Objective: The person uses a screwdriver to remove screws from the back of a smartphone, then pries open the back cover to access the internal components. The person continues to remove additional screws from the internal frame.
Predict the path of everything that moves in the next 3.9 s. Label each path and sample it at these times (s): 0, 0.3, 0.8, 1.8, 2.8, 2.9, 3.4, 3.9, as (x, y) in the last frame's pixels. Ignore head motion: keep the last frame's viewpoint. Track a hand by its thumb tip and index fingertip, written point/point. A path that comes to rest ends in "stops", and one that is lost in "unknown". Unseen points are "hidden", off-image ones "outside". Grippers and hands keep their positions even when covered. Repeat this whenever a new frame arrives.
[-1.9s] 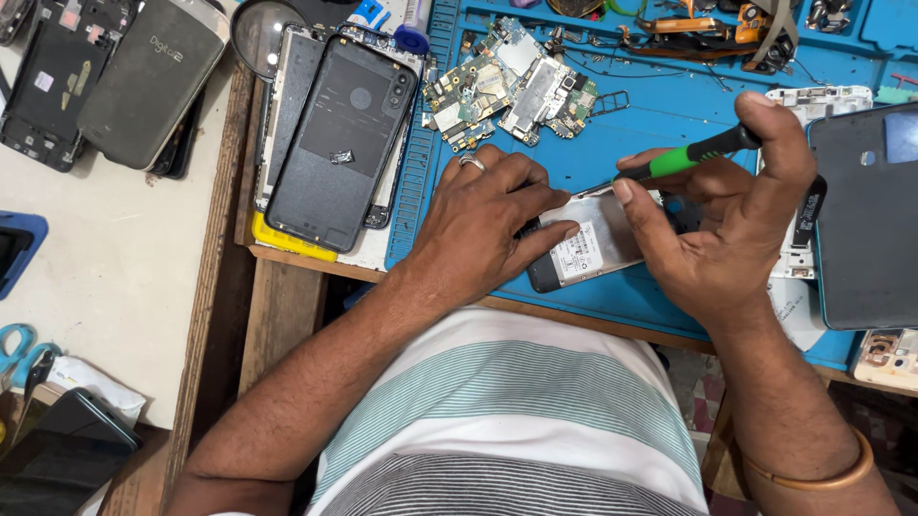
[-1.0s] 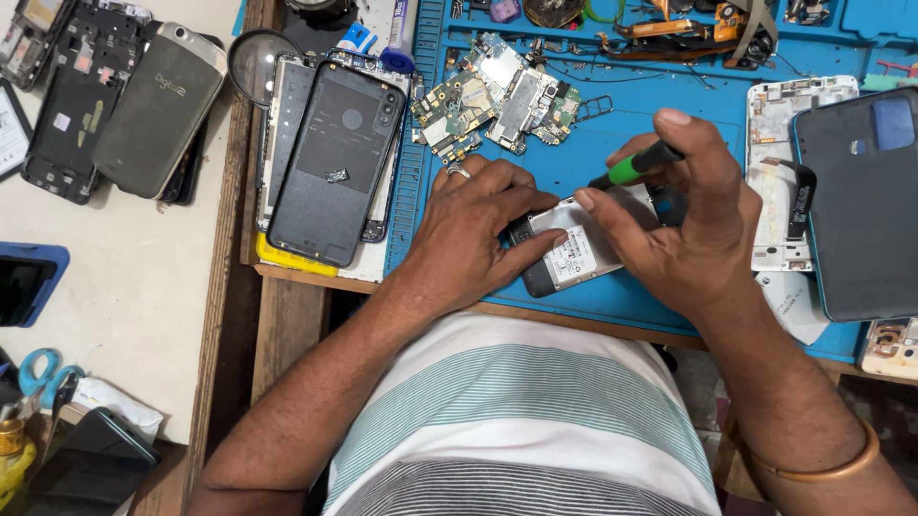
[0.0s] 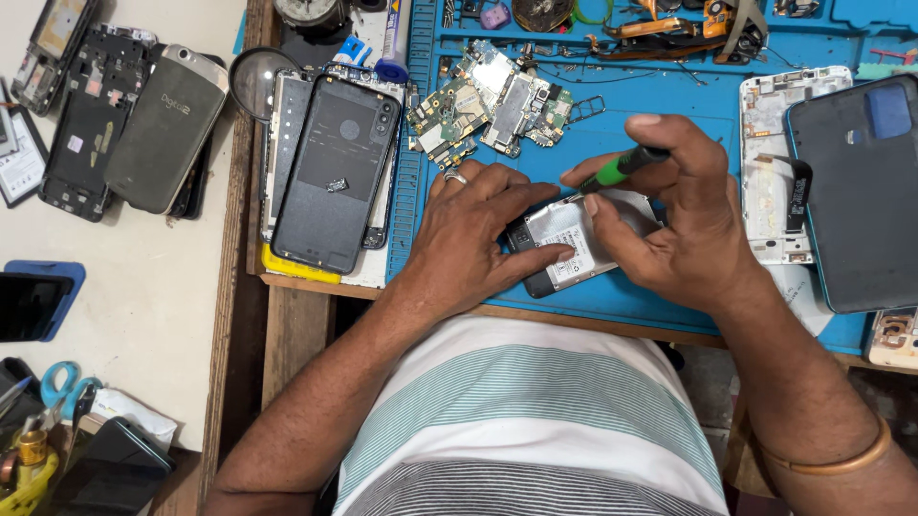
green and black screwdriver: (611, 173) (617, 180) (680, 139) (602, 208) (588, 212) (584, 211) (588, 208) (555, 236)
opened smartphone with silver battery bay and white label: (595, 235) (601, 236) (604, 229) (581, 229) (575, 227) (579, 227) stops
left hand: (564, 259)/(550, 194) (550, 222)/(556, 194) (562, 206)/(559, 193) (531, 315)/(509, 216) stops
right hand: (588, 201)/(640, 125) (591, 195)/(656, 136) (634, 166)/(762, 91) (574, 233)/(634, 163) (567, 230)/(616, 163) (567, 229)/(616, 166) (572, 225)/(621, 161) (537, 244)/(567, 203)

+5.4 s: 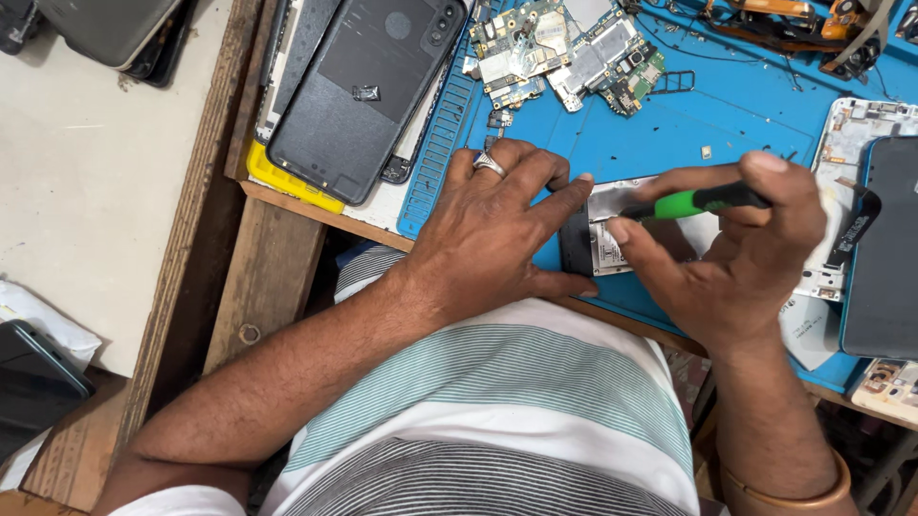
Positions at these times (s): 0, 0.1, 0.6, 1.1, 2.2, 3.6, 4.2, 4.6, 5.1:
green and black screwdriver: (676, 205) (683, 200) (670, 206) (670, 204) (684, 187) (707, 191) (729, 192) (883, 173) (871, 152)
opened smartphone with silver battery bay and white label: (666, 222) (665, 220) (663, 220) (662, 221) (666, 220) (667, 224) (671, 227) (682, 229) (687, 230)
left hand: (586, 304)/(581, 187) (586, 305)/(581, 186) (584, 306)/(577, 188) (580, 304)/(577, 188) (584, 306)/(579, 188) (586, 304)/(587, 193) (593, 253)/(597, 224) (614, 188)/(614, 165) (592, 302)/(603, 192)
right hand: (624, 217)/(746, 154) (625, 212)/(759, 153) (630, 220)/(740, 164) (629, 216)/(747, 160) (636, 212)/(767, 146) (661, 215)/(802, 144) (694, 208)/(803, 165) (788, 191)/(793, 184) (779, 185)/(843, 163)

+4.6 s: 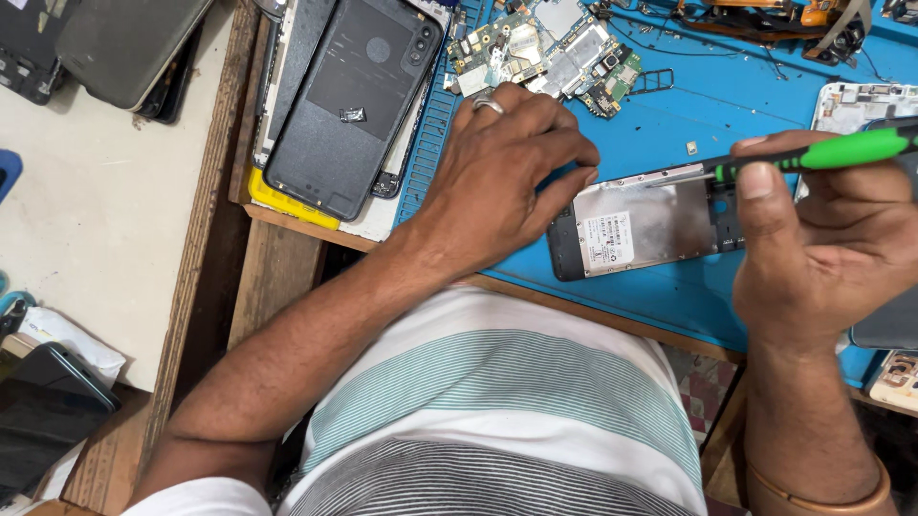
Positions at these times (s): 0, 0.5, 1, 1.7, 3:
green and black screwdriver: (846, 151) (834, 130) (792, 126) (745, 160) (639, 207)
left hand: (586, 183)/(585, 161) (576, 296)/(578, 187) (578, 293)/(584, 180) (579, 294)/(574, 190) (574, 291)/(568, 189)
right hand: (756, 175)/(762, 167) (749, 169)/(807, 143) (732, 177)/(900, 123) (692, 192)/(857, 113) (607, 226)/(677, 157)

